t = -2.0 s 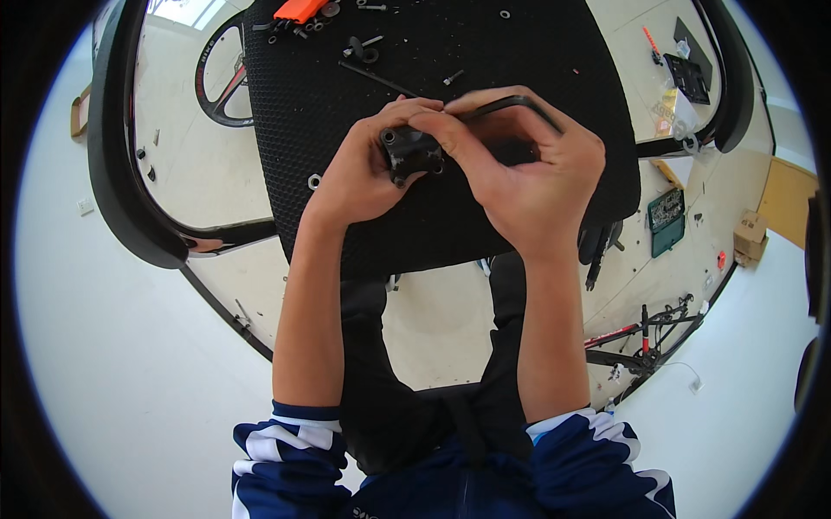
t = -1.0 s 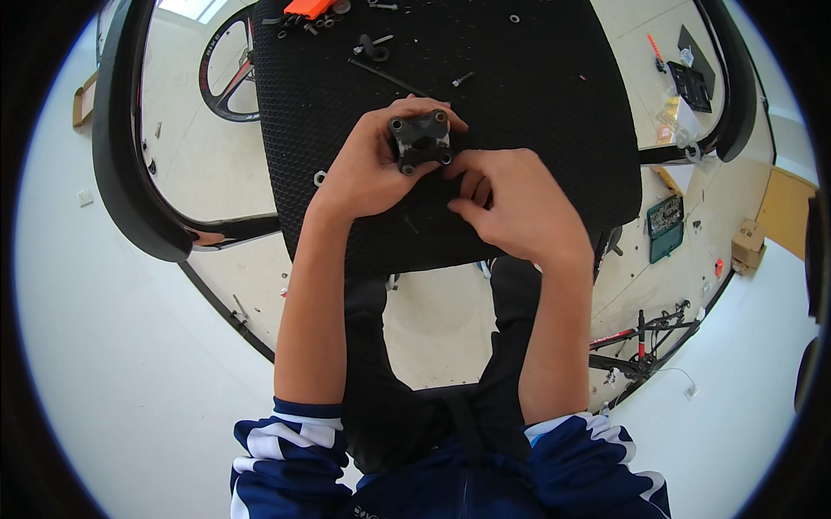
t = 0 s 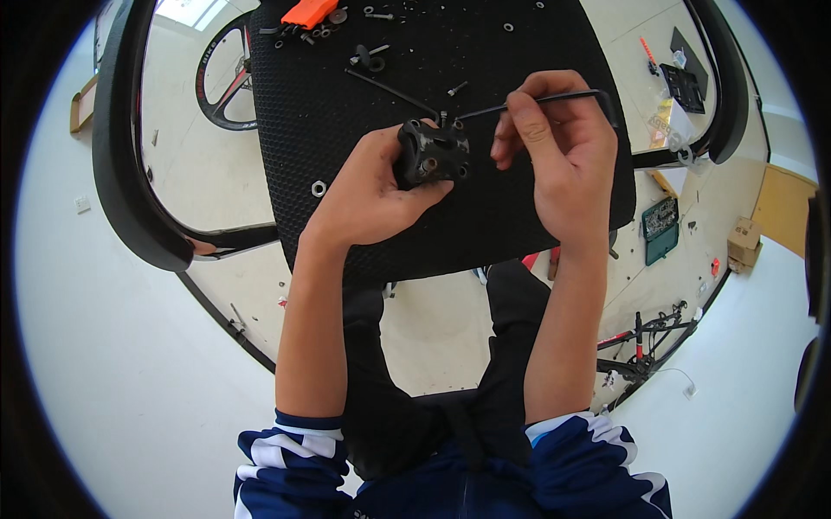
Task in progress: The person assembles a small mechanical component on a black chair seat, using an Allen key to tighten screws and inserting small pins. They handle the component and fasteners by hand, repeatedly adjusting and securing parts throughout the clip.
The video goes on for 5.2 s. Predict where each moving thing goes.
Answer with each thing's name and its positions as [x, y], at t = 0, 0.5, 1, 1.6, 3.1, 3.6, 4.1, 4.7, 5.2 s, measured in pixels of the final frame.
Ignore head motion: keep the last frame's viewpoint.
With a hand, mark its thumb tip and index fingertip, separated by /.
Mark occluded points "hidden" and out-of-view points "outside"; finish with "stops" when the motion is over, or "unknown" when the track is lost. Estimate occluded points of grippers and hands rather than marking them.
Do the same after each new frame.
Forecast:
black bicycle stem: [428, 154] [435, 157] [439, 159] [442, 151] [451, 134] [408, 157] [437, 162] [412, 230] [424, 180]
black Allen key: [543, 99] [547, 104] [543, 106] [542, 85] hidden [508, 130] [497, 168] [481, 216] [471, 135]
black stem faceplate: [440, 151] [449, 153] [456, 157] [458, 150] hidden [427, 157] [457, 160] [419, 226] [434, 180]
left hand: [449, 198]/[435, 137] [452, 201]/[440, 141] [446, 198]/[441, 173] [449, 195]/[443, 170] [457, 174]/[449, 143] [434, 172]/[416, 154] [420, 171]/[419, 144] [447, 282]/[436, 246] [455, 212]/[436, 182]
right hand: [515, 97]/[514, 90] [513, 101]/[515, 97] [505, 107]/[512, 105] [501, 98]/[498, 85] [534, 86]/[556, 58] [494, 119]/[486, 132] [468, 138]/[453, 137] [451, 218]/[469, 151] [460, 166]/[464, 98]

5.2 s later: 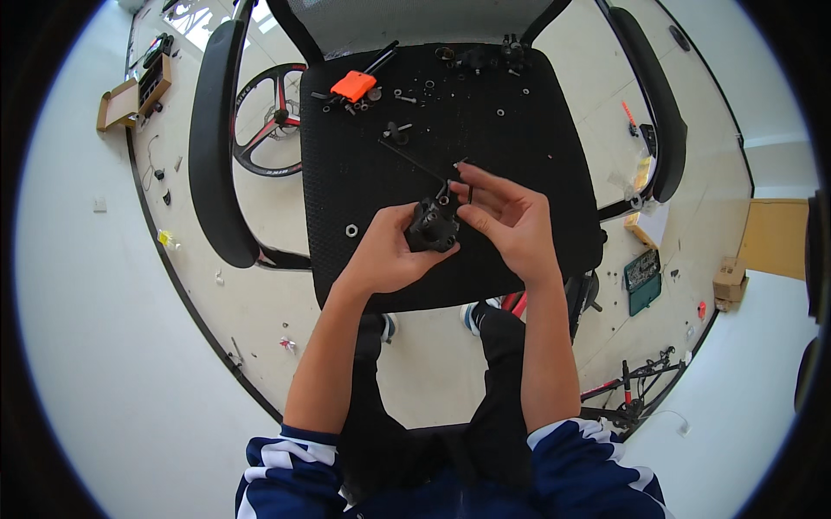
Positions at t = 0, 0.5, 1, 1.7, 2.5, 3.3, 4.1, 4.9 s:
black bicycle stem: [432, 226] [446, 229] [425, 208] [439, 208] [434, 210] [440, 219] [424, 203] [429, 208]
black Allen key: [469, 192] [444, 156] [464, 192] [454, 166] [440, 134] [448, 141] [468, 207] [466, 190]
black stem faceplate: [440, 226] [455, 229] [434, 208] [450, 208] [446, 211] [448, 217] [440, 199] [444, 208]
left hand: [455, 251]/[442, 228] [462, 246]/[454, 226] [449, 228]/[436, 217] [451, 230]/[444, 214] [428, 231]/[429, 217] [430, 238]/[431, 224] [425, 222]/[423, 206] [431, 228]/[428, 209]
right hand: [460, 215]/[465, 165] [475, 205]/[483, 143] [489, 209]/[467, 200] [498, 184]/[461, 182] [489, 165]/[447, 172] [507, 165]/[460, 178] [506, 169]/[459, 184] [467, 191]/[454, 175]

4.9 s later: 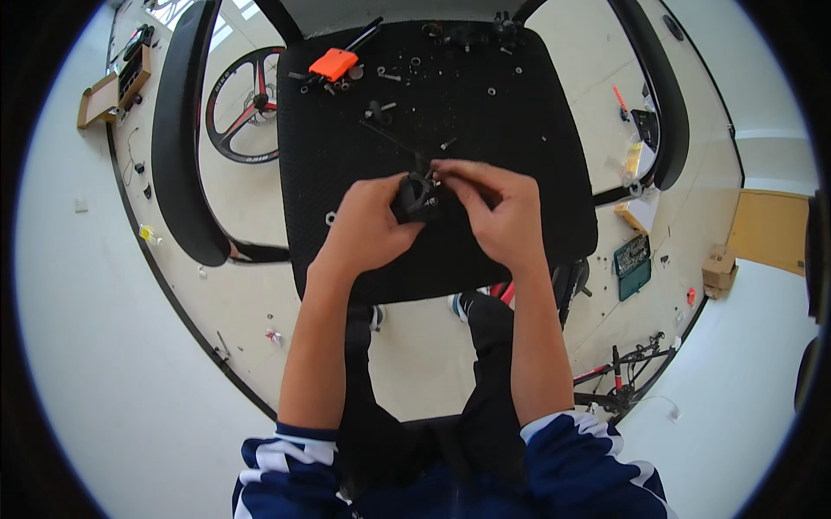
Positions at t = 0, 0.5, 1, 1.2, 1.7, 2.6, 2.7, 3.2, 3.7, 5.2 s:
black bicycle stem: [415, 197] [413, 193] [419, 206] [410, 205] [387, 182] [396, 187] [419, 202] [405, 189] [398, 189] [389, 193]
black Allen key: [456, 178] [454, 167] [426, 131] [423, 146] [437, 151] [439, 157] [450, 129] [406, 119] [415, 114] [438, 117]
black stem faceplate: [431, 197] [423, 193] [434, 207] [426, 205] [401, 181] [409, 187] [432, 203] [422, 190] [414, 190] [402, 191]
left hand: [417, 219]/[415, 199] [429, 217]/[419, 204] [416, 225]/[418, 210] [406, 217]/[409, 199] [400, 202]/[398, 186] [406, 207]/[407, 190] [415, 220]/[422, 202] [405, 208]/[408, 194] [404, 206]/[406, 193] [408, 198]/[407, 183]
right hand: [456, 179]/[442, 162] [475, 191]/[444, 172] [487, 190]/[441, 167] [468, 182]/[433, 169] [463, 169]/[446, 156] [495, 156]/[444, 153] [497, 152]/[441, 151] [486, 159]/[441, 156] [480, 164]/[441, 149] [510, 150]/[454, 138]

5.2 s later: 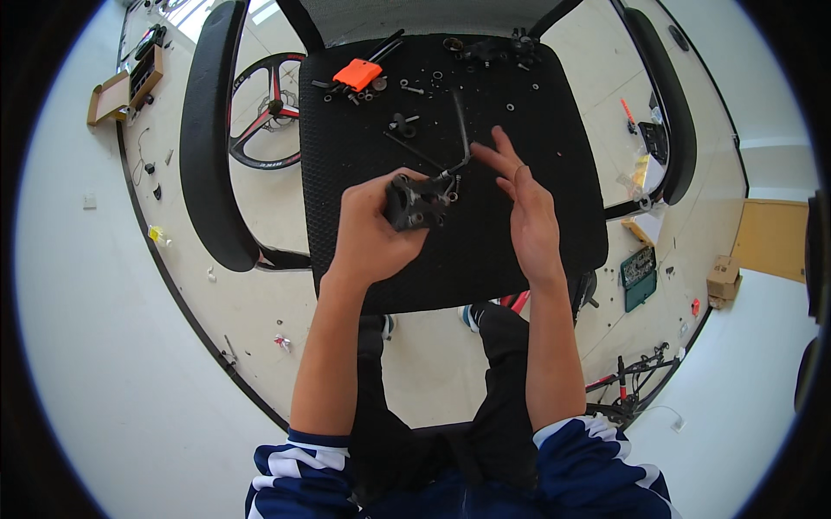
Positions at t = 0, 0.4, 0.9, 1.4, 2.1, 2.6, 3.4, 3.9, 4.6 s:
black bicycle stem: [413, 204] [404, 191] [405, 178] [369, 169] [390, 175] [435, 195] stops
black Allen key: [462, 131] [446, 162] [389, 119] [404, 183] [457, 135] [483, 162] [492, 151] [491, 149] hidden
black stem faceplate: [426, 202] [418, 189] [418, 171] [376, 159] [406, 172] [451, 194] [453, 193] stops
small metal bolt: hidden hidden hidden hidden hidden hidden [485, 173] [484, 183] [514, 183]
left hand: [431, 209]/[431, 195] [426, 201]/[421, 189] [432, 177]/[418, 170] [390, 162]/[377, 152] [412, 178]/[403, 168] [446, 202]/[442, 188] [458, 212]/[446, 186] [457, 214]/[442, 191] [462, 199]/[450, 191]
right hand: [531, 165]/[476, 152] [532, 157]/[477, 164] [544, 154]/[492, 161] [553, 155]/[501, 163] [559, 156]/[507, 165] [512, 163]/[475, 175] [491, 178]/[489, 177] [492, 183]/[495, 180] [521, 173]/[516, 160]

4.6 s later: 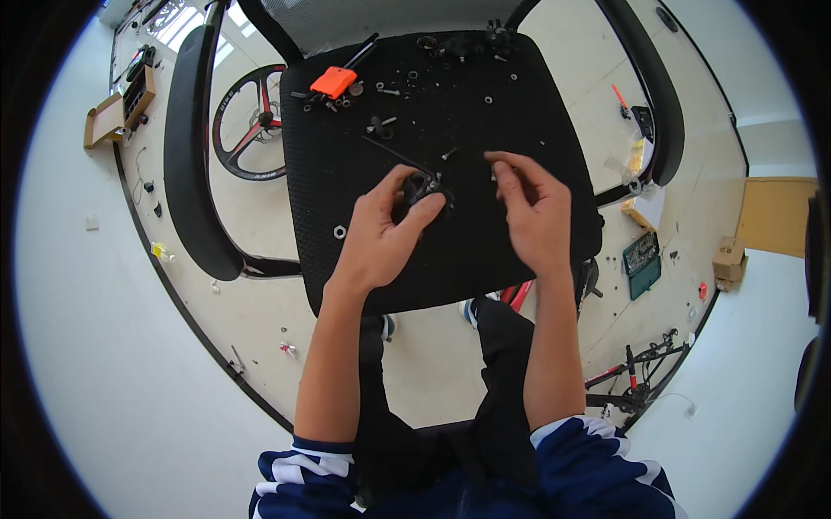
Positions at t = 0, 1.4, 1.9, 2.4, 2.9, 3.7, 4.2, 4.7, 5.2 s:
black bicycle stem: [421, 196] [438, 203] [450, 205] [337, 163] [372, 169] [455, 158] [470, 152] [488, 229] [491, 228]
black Allen key: hidden hidden hidden [358, 139] [388, 147] [434, 113] [464, 113] [416, 141] [488, 110]
black stem faceplate: [436, 196] [452, 200] [463, 205] hidden hidden [454, 138] [468, 131] [481, 191] [490, 186]
left hand: [440, 196]/[430, 189] [464, 209]/[440, 199] [472, 213]/[454, 202] [354, 147]/[354, 158] [395, 156]/[382, 160] [438, 172]/[449, 155] [369, 162]/[382, 157] [336, 276]/[352, 279] [356, 350]/[352, 346]
right hand: [500, 165]/[494, 153] [471, 195]/[460, 186] [482, 196]/[474, 188] [494, 170]/[496, 144] [468, 184]/[448, 183] [448, 176]/[453, 153] [464, 140]/[462, 137] [491, 219]/[479, 192] [499, 190]/[477, 196]

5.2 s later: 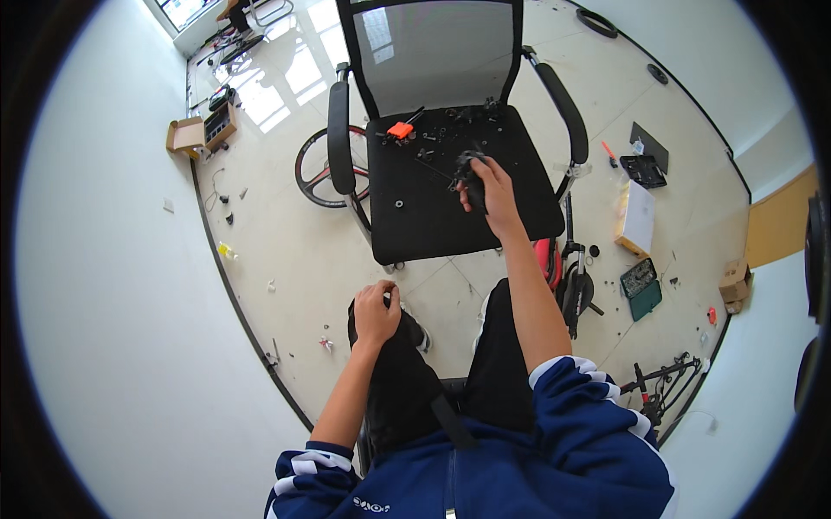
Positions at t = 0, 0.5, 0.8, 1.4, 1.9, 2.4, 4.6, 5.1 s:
black bicycle stem: [473, 182] [485, 164] [475, 173] [440, 185] [424, 191] [460, 174] [485, 201] [459, 195]
black Allen key: [473, 136] [503, 128] [472, 138] [409, 162] [445, 148] [486, 135] [499, 150] [499, 150]
black stem faceplate: [470, 161] [487, 146] [476, 159] [440, 164] [420, 171] [452, 150] [476, 156] [476, 156]
left hand: [394, 288]/[391, 287] [387, 282]/[384, 280] [390, 278]/[387, 278] [389, 280]/[386, 281] [392, 279]/[389, 281] [394, 279]/[390, 282] [398, 283]/[395, 283] [464, 201]/[449, 203]
right hand: [473, 161]/[465, 168] [493, 144]/[481, 152] [472, 159]/[468, 164] [447, 165]/[438, 174] [422, 172]/[418, 182] [465, 151]/[441, 162] [480, 189]/[483, 186] [491, 176]/[499, 176]

